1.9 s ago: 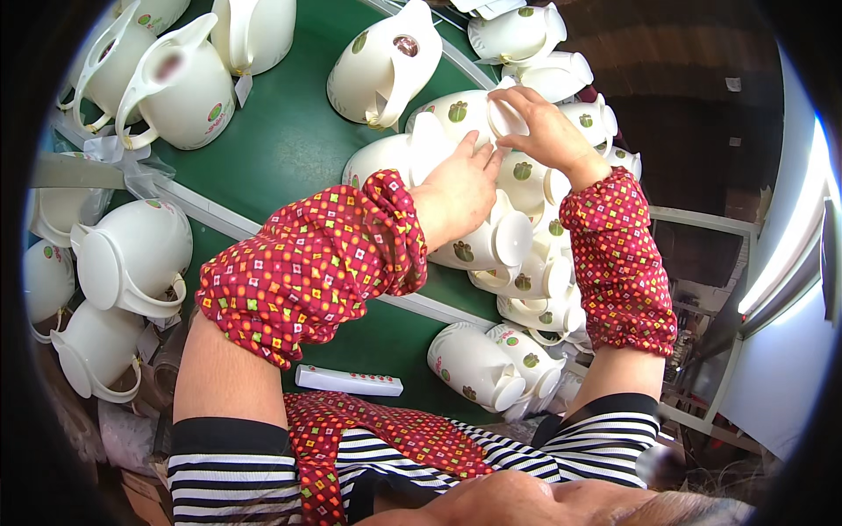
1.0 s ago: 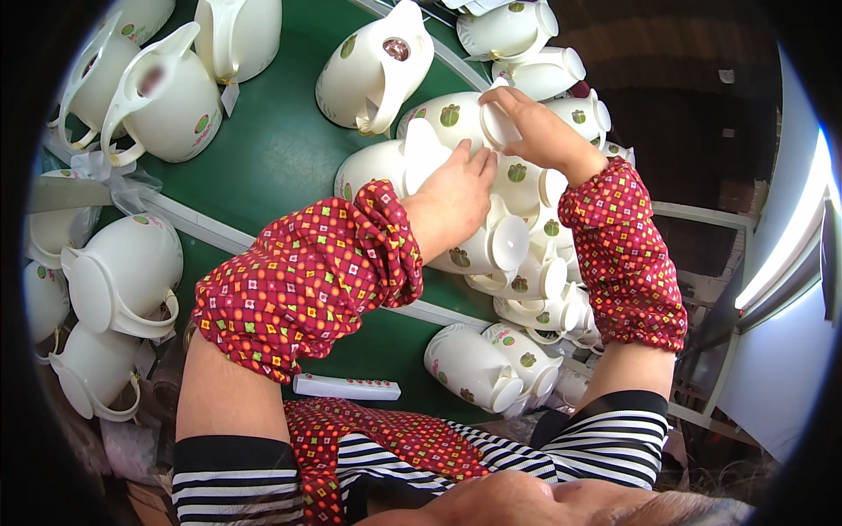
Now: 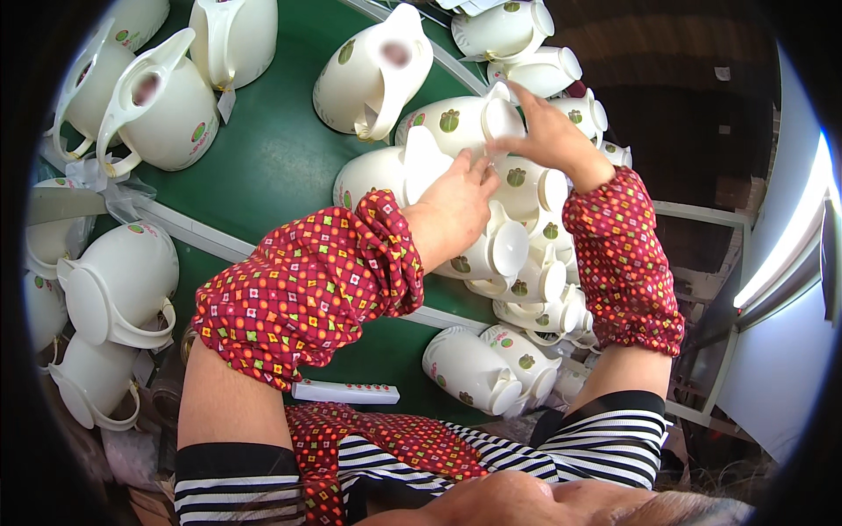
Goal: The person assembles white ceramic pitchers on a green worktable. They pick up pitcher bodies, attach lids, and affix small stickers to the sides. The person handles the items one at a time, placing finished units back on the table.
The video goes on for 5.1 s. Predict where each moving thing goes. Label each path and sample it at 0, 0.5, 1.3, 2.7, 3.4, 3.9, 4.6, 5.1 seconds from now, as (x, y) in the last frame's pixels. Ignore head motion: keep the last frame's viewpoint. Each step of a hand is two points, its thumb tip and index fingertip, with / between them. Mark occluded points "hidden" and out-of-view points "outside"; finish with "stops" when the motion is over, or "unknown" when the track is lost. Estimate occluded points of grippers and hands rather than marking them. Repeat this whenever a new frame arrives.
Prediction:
white pitcher lid: (501, 124) (502, 126) (508, 110) (513, 138) stops
white pitcher lid: hidden hidden hidden hidden (186, 337) (454, 51) (432, 58) (428, 59)
left hand: (465, 219)/(467, 204) (466, 218)/(467, 204) (446, 202)/(441, 182) unknown
right hand: (503, 140)/(515, 101) (503, 154)/(490, 98) (500, 131)/(491, 105) (189, 409)/(193, 350) (184, 392)/(171, 272) (439, 79)/(461, 23) (436, 72)/(413, 47) (424, 72)/(440, 34)

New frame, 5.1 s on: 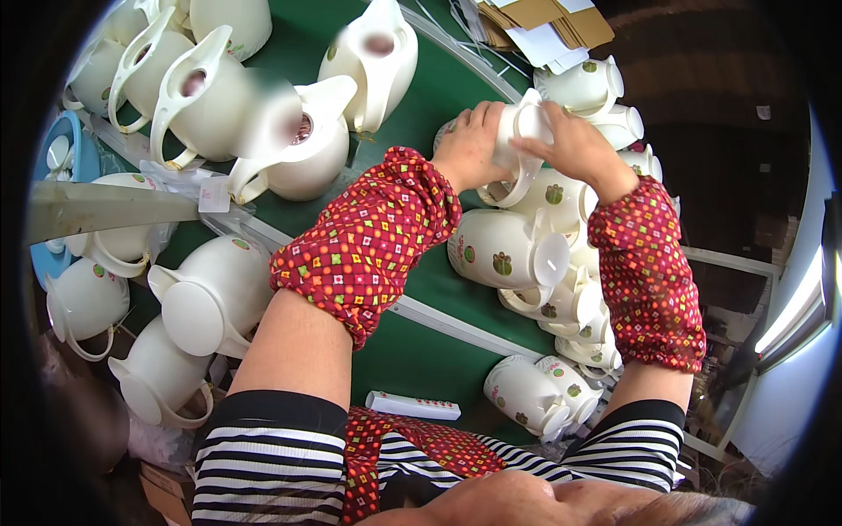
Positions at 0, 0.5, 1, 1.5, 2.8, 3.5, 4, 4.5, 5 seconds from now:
white pitcher lid: (529, 129) (529, 132) (541, 144) hidden hidden hidden hidden hidden hidden
white pitcher with green motif: (487, 147) (488, 149) (501, 157) hidden (531, 197) stops
white sticker sheet: (413, 406) (413, 406) (413, 406) (413, 406) (392, 459) (415, 486) (428, 494) (450, 506) (467, 510)
left hand: (507, 174)/(502, 108) (504, 173)/(497, 105) (507, 166)/(508, 108) (484, 314)/(500, 265) (382, 496)/(381, 480) (414, 501)/(411, 489) (421, 487)/(412, 472) (422, 484)/(417, 468) (419, 476)/(417, 461)
right hand: (526, 142)/(538, 104) (508, 130)/(543, 111) (518, 116)/(540, 116) (439, 403)/(451, 376) (432, 491)/(451, 486) (448, 503)/(456, 500) (454, 509)/(460, 514) (471, 499)/(507, 506) (490, 489)/(533, 494)

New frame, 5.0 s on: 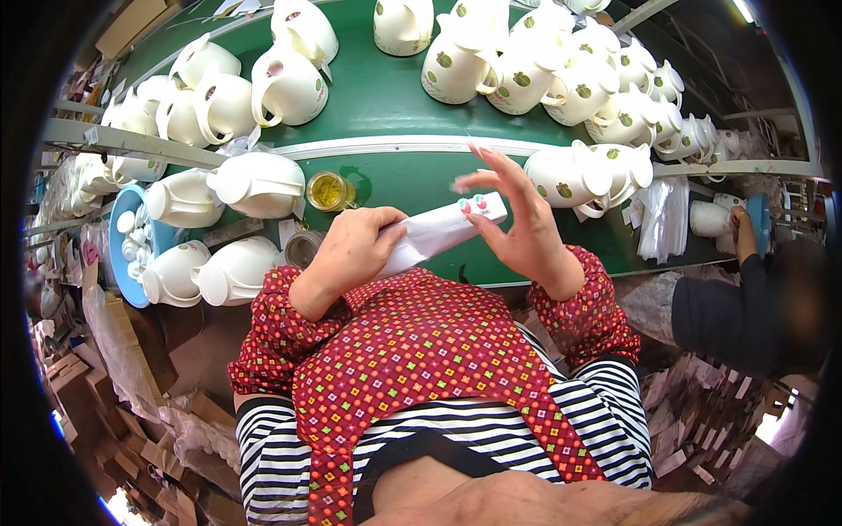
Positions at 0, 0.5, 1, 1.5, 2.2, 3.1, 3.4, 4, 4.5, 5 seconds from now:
white pitcher with green motif: (289, 88) (289, 88) (289, 88) (304, 88) (415, 232) (419, 233) (421, 236) (374, 81) (396, 69) (396, 69)
small red and green sticker: (482, 205) (479, 204) (476, 215) (452, 208) (449, 265) (425, 279) (444, 279) hidden hidden hidden
small red and green sticker: (459, 187) (466, 174) (476, 171) (461, 158) (457, 173) (434, 191) (465, 182) (511, 171) (497, 166) (468, 167)
small red and green sticker: hidden hidden (497, 136) (486, 130) (493, 147) (487, 148) (485, 148) (543, 137) (523, 124) (493, 101)
small red and green sticker: hidden hidden (503, 130) (498, 119) (499, 123) (460, 154) (502, 135) (552, 131) (533, 118) (514, 94)
left hand: (402, 230)/(404, 223) (422, 222)/(422, 219) (250, 83)/(268, 60) (301, 99)/(303, 75) (413, 159)/(428, 167) (417, 159)/(425, 172) (416, 160)/(423, 176) (388, 78)/(376, 63) (373, 51)/(371, 23) (316, 48)/(308, 33)
right hand: (476, 212)/(472, 153) (484, 208)/(474, 146) (485, 210)/(500, 138) (466, 212)/(489, 130) (460, 260)/(498, 144) (429, 271)/(434, 188) (421, 262)/(482, 157) (502, 194)/(552, 138) (497, 175)/(535, 124) (477, 162)/(521, 95)

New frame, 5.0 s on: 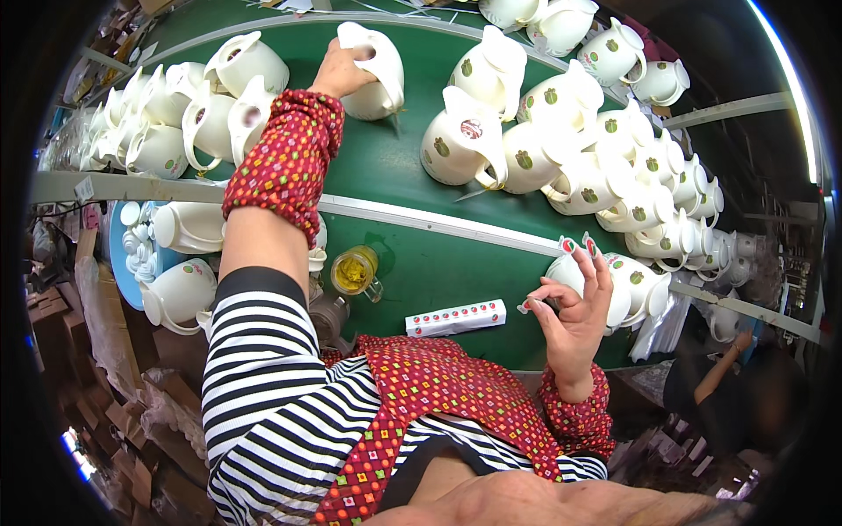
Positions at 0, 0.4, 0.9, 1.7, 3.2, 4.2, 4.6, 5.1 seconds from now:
white pitcher with green motif: (370, 75) (402, 199) (427, 320) (421, 304) (423, 75) stops
white pitcher with green motif: (255, 122) (255, 122) (255, 122) (255, 122) (271, 134) (428, 324) stops
small red and green sticker: (526, 306) (469, 371) (452, 399) (436, 351) hidden hidden hidden hidden
small red and green sticker: (567, 245) (512, 270) (488, 327) (483, 332) (488, 279) (446, 409) (438, 406) (439, 367)
small red and green sticker: (589, 245) (540, 284) (531, 295) (521, 307) (542, 240) (478, 341) (458, 339) (476, 311)
left hand: (374, 76)/(367, 53) (398, 125)/(386, 138) (444, 255)/(442, 254) (405, 229)/(408, 240) (256, 140)/(262, 115) (448, 260)/(444, 261) (441, 262)/(438, 266) (440, 253)/(424, 265)
right hand: (535, 301)/(595, 248) (478, 366)/(546, 288) (458, 391)/(489, 346) (435, 399)/(503, 338) (490, 306)/(543, 244) (454, 405)/(482, 347) (446, 398)/(462, 349) (426, 400)/(480, 326)

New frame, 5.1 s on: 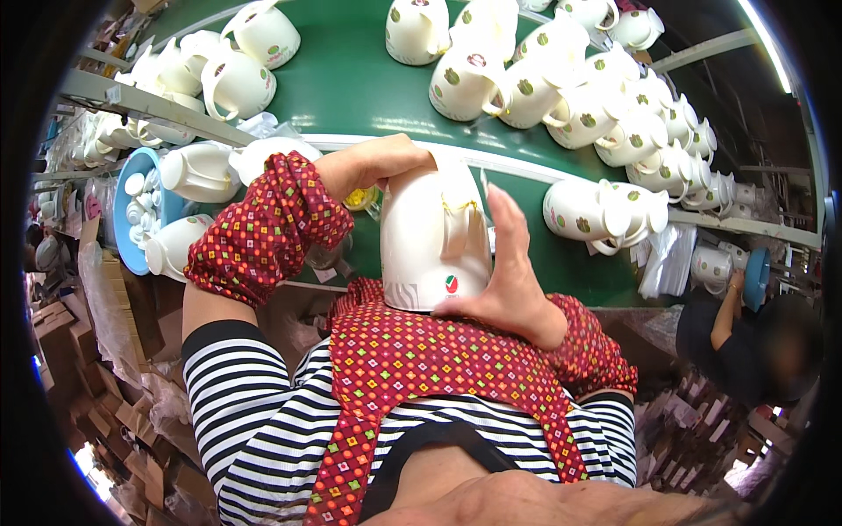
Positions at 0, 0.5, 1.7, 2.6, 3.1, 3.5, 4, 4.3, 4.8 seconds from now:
white pitcher with green motif: (434, 234) (395, 65) (419, 77) stops
white pitcher with green motif: (238, 87) (238, 87) (254, 85) (414, 228) (417, 228) (417, 232) (344, 102) (336, 20) (386, 35)
small red and green sticker: (484, 180) (480, 171) (482, 171) (449, 307) (446, 278) (442, 276) (377, 183) hidden hidden
left hand: (446, 159)/(430, 180) (417, 64)/(402, 52) (259, 87)/(251, 76) (427, 160)/(425, 172) (429, 158)/(426, 170) (427, 162)/(428, 177) (331, 50)/(343, 59) (330, 25)/(330, 8) (335, 39)/(320, 2)
right hand: (439, 301)/(490, 188) (458, 252)/(483, 176) (491, 194)/(494, 168) (455, 312)/(460, 295) (449, 287)/(454, 268) (435, 283)/(448, 243) (462, 264)/(506, 180) (480, 235)/(489, 202) (481, 257)/(473, 228)

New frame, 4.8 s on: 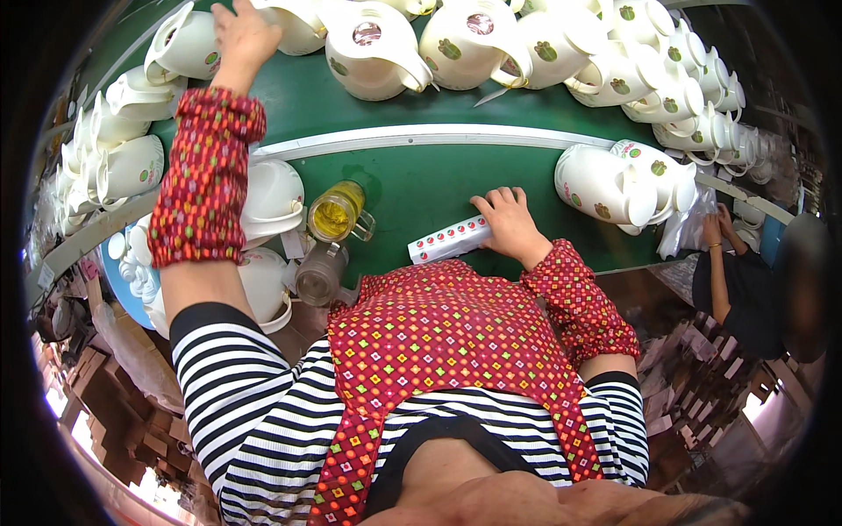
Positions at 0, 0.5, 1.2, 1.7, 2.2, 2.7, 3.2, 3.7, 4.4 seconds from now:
white sticker sheet: (453, 239) (452, 220) (459, 248) (458, 251) (484, 277) (499, 266) (488, 216) (468, 211) (460, 129)
small red and green sticker: hidden hidden (527, 228) (549, 201) (455, 227) (454, 239) (479, 213) (474, 204) (484, 177)
left hand: (267, 24)/outside (445, 241)/(442, 190) (404, 254)/(405, 251) (408, 254)/(403, 245) (436, 263)/(444, 261) (421, 251)/(432, 242) (412, 243)/(421, 237) (414, 238)/(425, 220) (432, 210)/(427, 177)
right hand: (488, 231)/(476, 201) (496, 217)/(492, 206) (530, 247)/(530, 219) (534, 244)/(543, 244) (462, 277)/(459, 249) (451, 267)/(451, 265) (443, 265)/(484, 236) (438, 254)/(472, 215) (445, 227)/(486, 186)

